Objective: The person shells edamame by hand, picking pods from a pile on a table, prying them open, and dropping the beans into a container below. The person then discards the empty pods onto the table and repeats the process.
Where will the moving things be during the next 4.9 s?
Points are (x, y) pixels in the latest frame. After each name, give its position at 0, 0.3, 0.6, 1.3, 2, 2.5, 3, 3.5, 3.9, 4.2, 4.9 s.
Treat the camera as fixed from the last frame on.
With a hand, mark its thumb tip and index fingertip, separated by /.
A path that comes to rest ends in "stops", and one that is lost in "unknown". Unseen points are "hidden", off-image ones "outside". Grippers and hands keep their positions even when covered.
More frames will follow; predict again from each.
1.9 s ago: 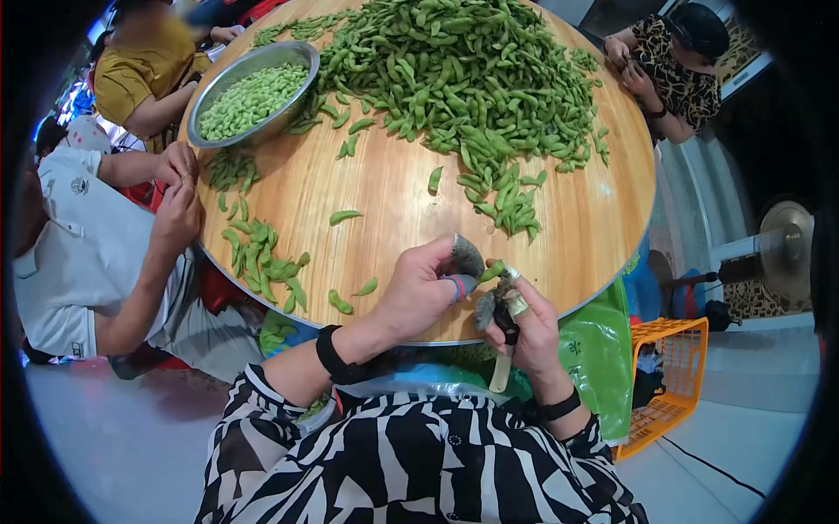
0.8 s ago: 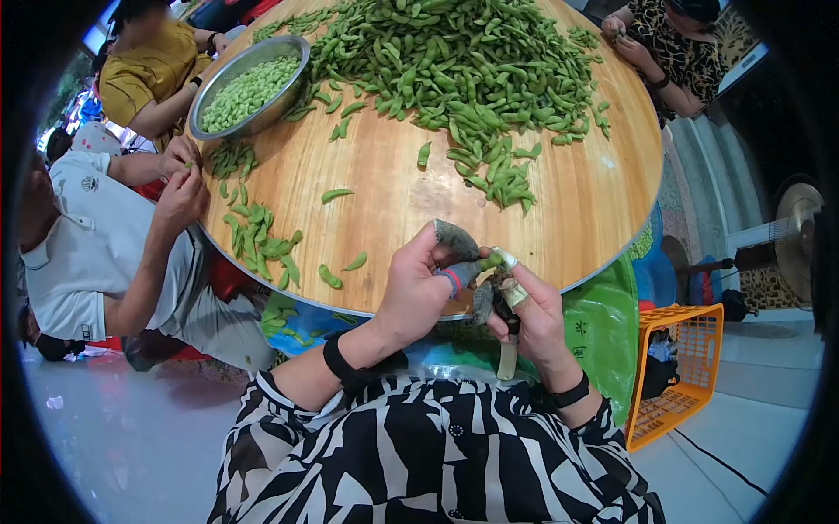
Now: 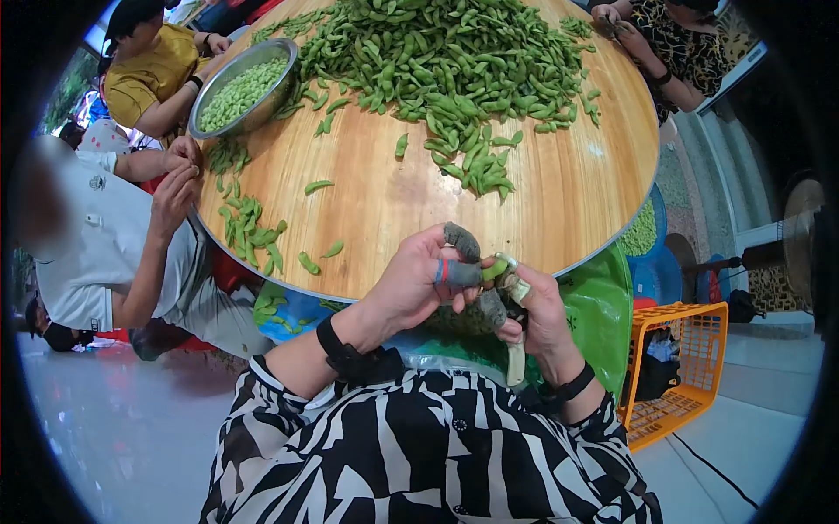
small knife with pale handle: (516, 341) (519, 342) (520, 336) (517, 302) (520, 302) (516, 320) (522, 346) (519, 339) (520, 306) (520, 306) (525, 293)
green edamame pod: (494, 270) (496, 265) (496, 257) (495, 284) (504, 309) (476, 277) (488, 282) (491, 283) (496, 286) (482, 291) hidden
left hand: (471, 271)/(474, 253) (477, 274)/(488, 256) (478, 265)/(482, 260) (478, 307)/(488, 293) (493, 323)/(505, 295) (479, 293)/(484, 284) (477, 291)/(485, 286) (482, 283)/(489, 274) (485, 283)/(490, 282) (466, 297)/(471, 289) (304, 242)/(304, 218)
right hand: (513, 276)/(483, 260) (515, 276)/(487, 257) (512, 281)/(490, 258) (500, 301)/(506, 270) (502, 308)/(503, 306) (504, 320)/(499, 306) (511, 303)/(488, 273) (506, 302)/(488, 271) (507, 308)/(496, 278) (504, 310)/(498, 292) (509, 300)/(501, 282)

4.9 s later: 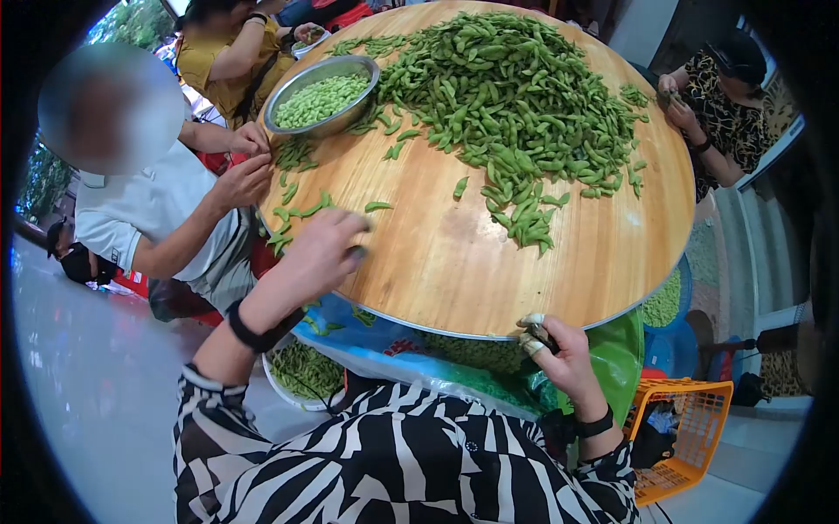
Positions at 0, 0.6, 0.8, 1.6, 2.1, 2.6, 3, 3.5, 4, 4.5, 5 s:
small knife with pale handle: (545, 341) (541, 339) (542, 337) (558, 358) (544, 358) (528, 363) (527, 366) (533, 377) (532, 376) (536, 360) (535, 346)
handful of edamame pods: (527, 221) (512, 227) (492, 230) (469, 193) stops
green edamame pod: hidden hidden hidden hidden (497, 231) (519, 288) (519, 297) (517, 308) (525, 307) (513, 320) (517, 355)
left hand: (360, 253)/(364, 233) (529, 232)/(531, 190) (499, 236)/(505, 211) (486, 261)/(505, 248) (490, 241)/(497, 230) (505, 297)/(518, 281) (500, 300)/(514, 290) (494, 314)/(507, 301) (512, 317)/(517, 306) (514, 309)/(513, 322) (499, 361)/(498, 364)
right hand: (530, 344)/(526, 327) (526, 342)/(524, 325) (524, 340)/(523, 323) (562, 322)/(545, 307) (548, 310)/(533, 280) (538, 307)/(520, 278) (530, 316)/(516, 287) (532, 319)/(513, 297) (531, 324)/(518, 298) (517, 326)/(520, 312) (522, 357)/(523, 351)

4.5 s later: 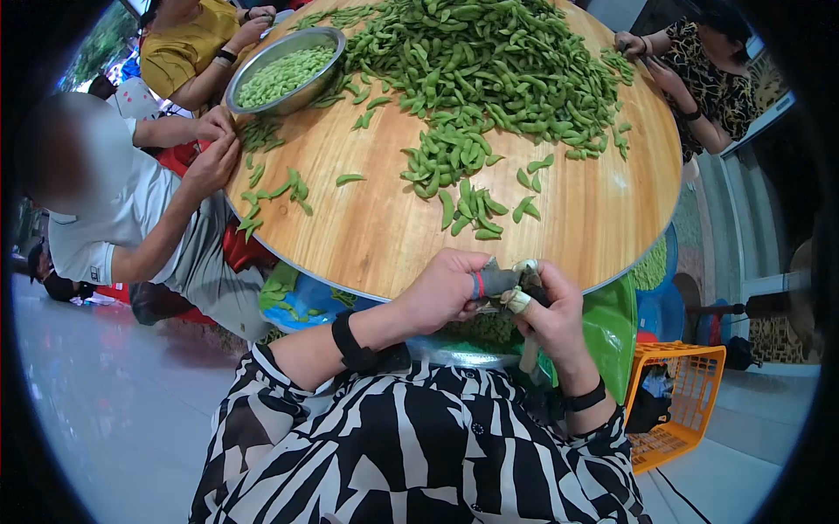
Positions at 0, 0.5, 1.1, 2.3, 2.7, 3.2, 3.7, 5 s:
small knife with pale handle: (532, 333) (530, 318) (546, 339) (534, 335) (532, 340) (532, 347) (528, 354) (540, 320)
green edamame pod: (505, 291) (512, 329) (363, 209) stops
green edamame pod: hidden hidden hidden (486, 237) (518, 253) (518, 267) (512, 265) (518, 293)
left hand: (505, 279)/(505, 293) (494, 336)/(492, 339) (448, 217)/(443, 206) (468, 244)/(476, 226) (509, 262)/(505, 237) (499, 267)/(496, 240) (478, 280)/(503, 259) (519, 285)/(507, 294)
right hand: (509, 297)/(512, 281) (517, 330)/(517, 324) (536, 306)/(514, 288) (531, 278)/(508, 258) (535, 279)/(510, 252) (534, 280)/(504, 259) (526, 280)/(503, 258) (518, 308)/(527, 294)

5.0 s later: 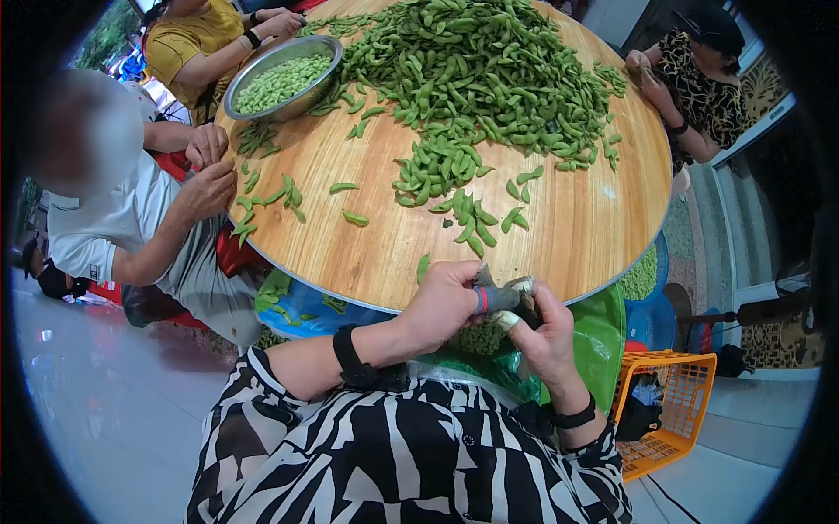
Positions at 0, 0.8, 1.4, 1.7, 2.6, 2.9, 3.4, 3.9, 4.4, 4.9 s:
small knife with pale handle: (527, 327) (530, 321) (537, 329) (530, 339) (516, 359) (515, 357) (519, 363) (524, 365) (520, 371) (527, 360)
green edamame pod: (505, 300) (511, 320) (500, 336) (473, 307) (378, 211) stops
green edamame pod: (423, 269) (423, 269) (423, 269) (423, 269) (487, 279) (492, 285) (496, 303) (502, 288) (493, 291) (498, 300)
left hand: (506, 293)/(494, 301) (495, 322)/(495, 324) (483, 340)/(481, 333) (373, 245)/(385, 222) (483, 292)/(481, 273) (489, 295)/(482, 276) (486, 303)/(482, 284) (461, 308)/(472, 296) (469, 299)/(483, 282) (487, 300)/(494, 295)
right hand: (505, 316)/(514, 302) (517, 331)/(522, 312) (524, 340)/(524, 329) (516, 344)/(515, 334) (511, 308)/(492, 278) (509, 307)/(490, 277) (510, 313)/(488, 288) (519, 304)/(492, 280) (514, 303)/(486, 280) (512, 316)/(498, 292)

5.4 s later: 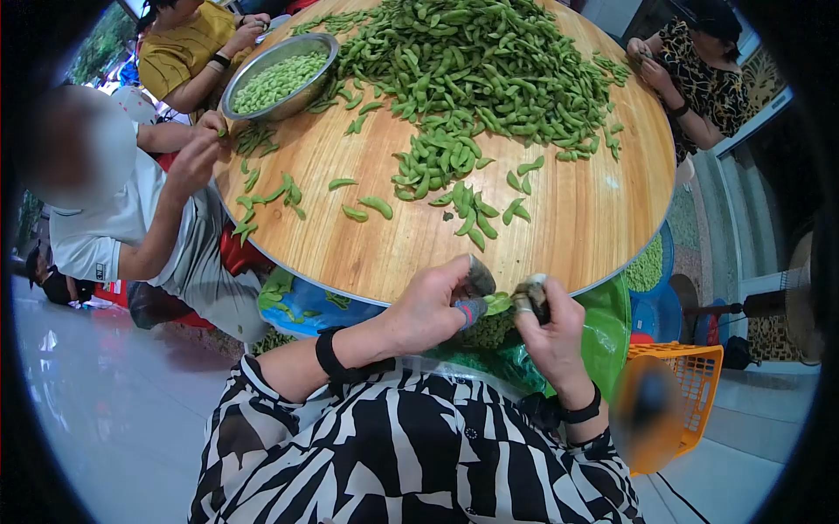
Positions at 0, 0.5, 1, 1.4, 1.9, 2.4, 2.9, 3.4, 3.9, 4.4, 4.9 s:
small knife with pale handle: (539, 307) (519, 320) (516, 330) (527, 355) (529, 347) (512, 350) (513, 347) (517, 318) (533, 324) (516, 325) (528, 345)
green edamame pod: hidden hidden hidden hidden hidden (499, 264) (498, 268) (497, 296) (484, 319) (318, 221) (318, 221)
left hand: (482, 309)/(490, 290) (463, 333)/(489, 309) (296, 226)/(303, 216) (420, 191)/(429, 186) (446, 212)/(443, 203) (480, 266)/(491, 243) (476, 278)/(487, 254) (494, 284)/(495, 266) (467, 316)/(475, 300) (425, 201)/(420, 190) (448, 240)/(452, 226)
right hand: (521, 304)/(527, 288) (501, 335)/(506, 323) (503, 341)/(505, 340) (522, 312)/(504, 313) (534, 290)/(508, 267) (515, 289)/(496, 253) (512, 293)/(497, 259) (509, 317)/(504, 282) (521, 330)/(516, 311) (510, 336)/(502, 313) (518, 304)/(499, 266)

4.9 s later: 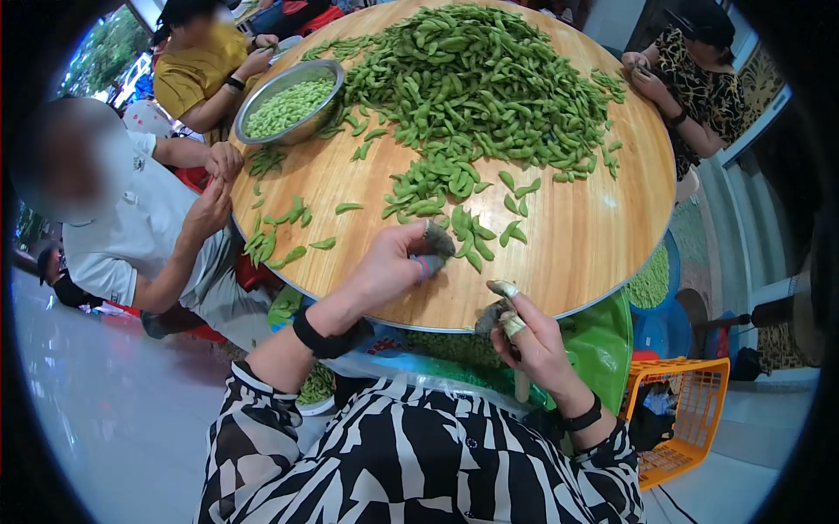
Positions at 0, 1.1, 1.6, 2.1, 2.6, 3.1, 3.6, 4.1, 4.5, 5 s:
small knife with pale handle: (519, 362) (516, 364) (520, 371) (516, 375) (528, 323) (520, 335) (516, 362) stops
green edamame pod: hidden (494, 304) (505, 301) (508, 292) (503, 306) (479, 326) hidden hidden hidden hidden
left hand: (444, 262)/(448, 249) (477, 299)/(482, 273) (492, 300)/(494, 275) (495, 292)/(496, 282) (491, 292)/(492, 289) (471, 314)/(474, 310) (423, 217)/(423, 209) (447, 243)/(445, 240) (486, 287)/(485, 263) (490, 292)/(486, 270)
right hand: (509, 323)/(493, 287) (510, 315)/(490, 294) (519, 312)/(504, 289) (512, 311)/(496, 303) (508, 318)/(516, 295) (502, 345)/(505, 334) (508, 337)/(488, 318) (515, 313)/(494, 287) stops

